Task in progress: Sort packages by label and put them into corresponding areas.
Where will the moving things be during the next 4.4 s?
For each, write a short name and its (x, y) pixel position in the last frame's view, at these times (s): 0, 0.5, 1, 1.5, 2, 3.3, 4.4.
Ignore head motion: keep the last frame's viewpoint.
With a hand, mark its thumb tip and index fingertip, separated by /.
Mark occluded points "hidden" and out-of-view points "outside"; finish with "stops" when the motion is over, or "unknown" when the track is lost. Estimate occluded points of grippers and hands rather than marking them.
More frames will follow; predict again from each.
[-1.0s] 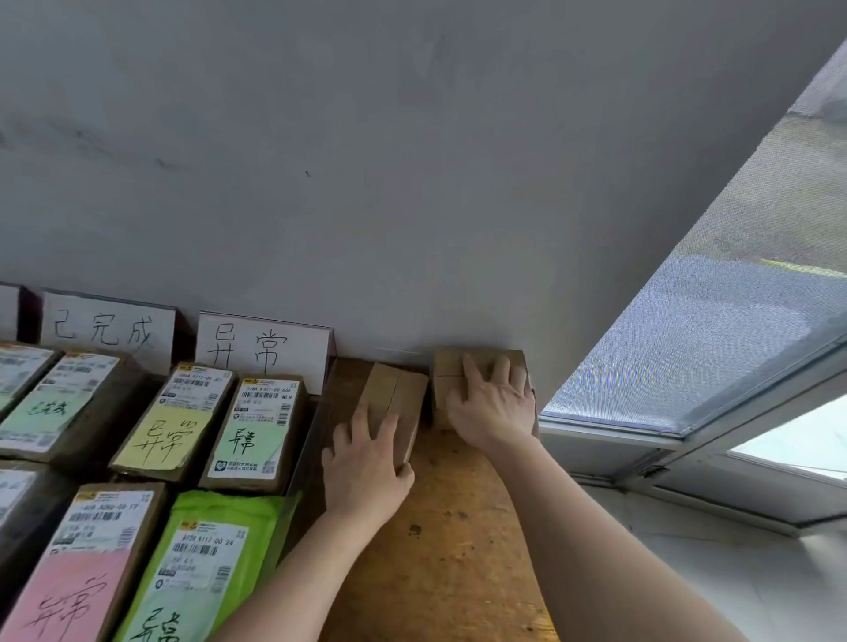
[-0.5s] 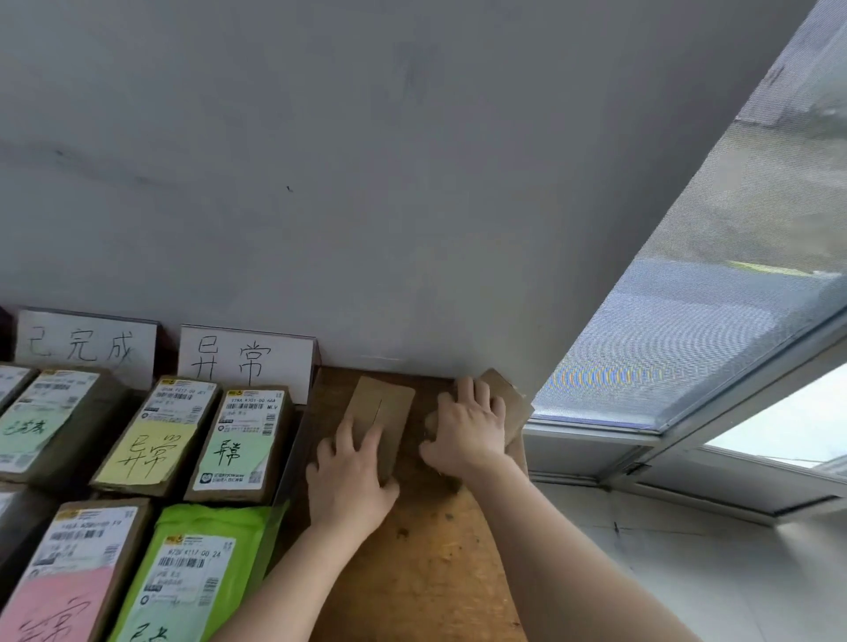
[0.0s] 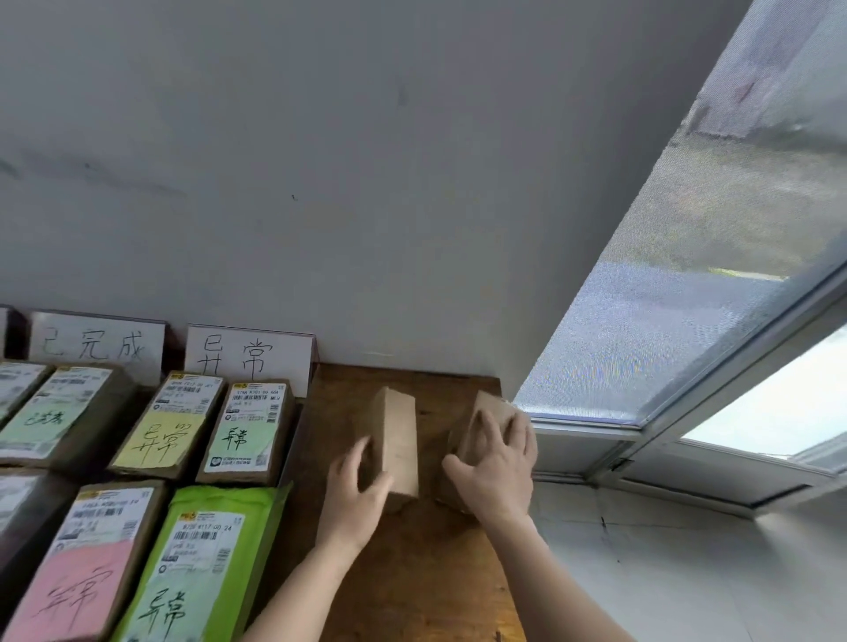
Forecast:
small cardboard box with green note: (392, 445) (388, 476) (392, 489) (388, 503) (378, 543) outside hidden
cardboard box with yellow note: (479, 447) (457, 487) (468, 483) (469, 534) (461, 605) outside outside
left hand: (390, 469)/(370, 433) (390, 494)/(343, 474) (384, 515)/(351, 490) (375, 532)/(342, 501) (363, 573)/(331, 516) outside unknown
right hand: (449, 456)/(483, 405) (474, 521)/(480, 475) (435, 529)/(485, 474) (461, 569)/(469, 544) (478, 535)/(534, 531) outside outside

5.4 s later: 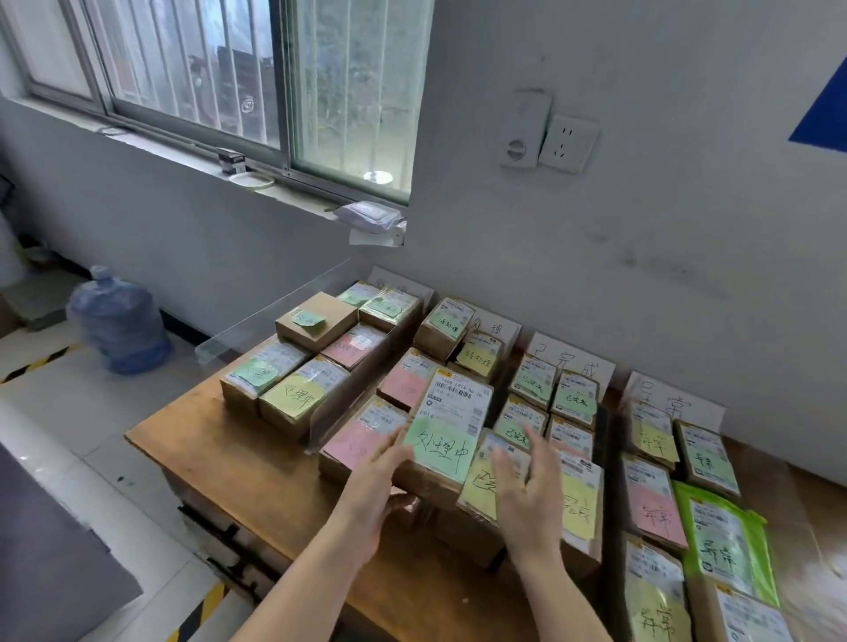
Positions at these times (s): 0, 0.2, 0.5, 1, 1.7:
small cardboard box with green note: (445, 433) (410, 397) (378, 356) (354, 310) (349, 265)
left hand: (413, 446)/(421, 431) (379, 411)/(383, 394) (352, 366)/(354, 355) (329, 315)/(331, 308) (328, 269)/(337, 271)
right hand: (494, 446)/(523, 421) (416, 410)/(443, 387) (383, 376)/(403, 353) (356, 321)/(373, 313) (354, 279)/(361, 276)

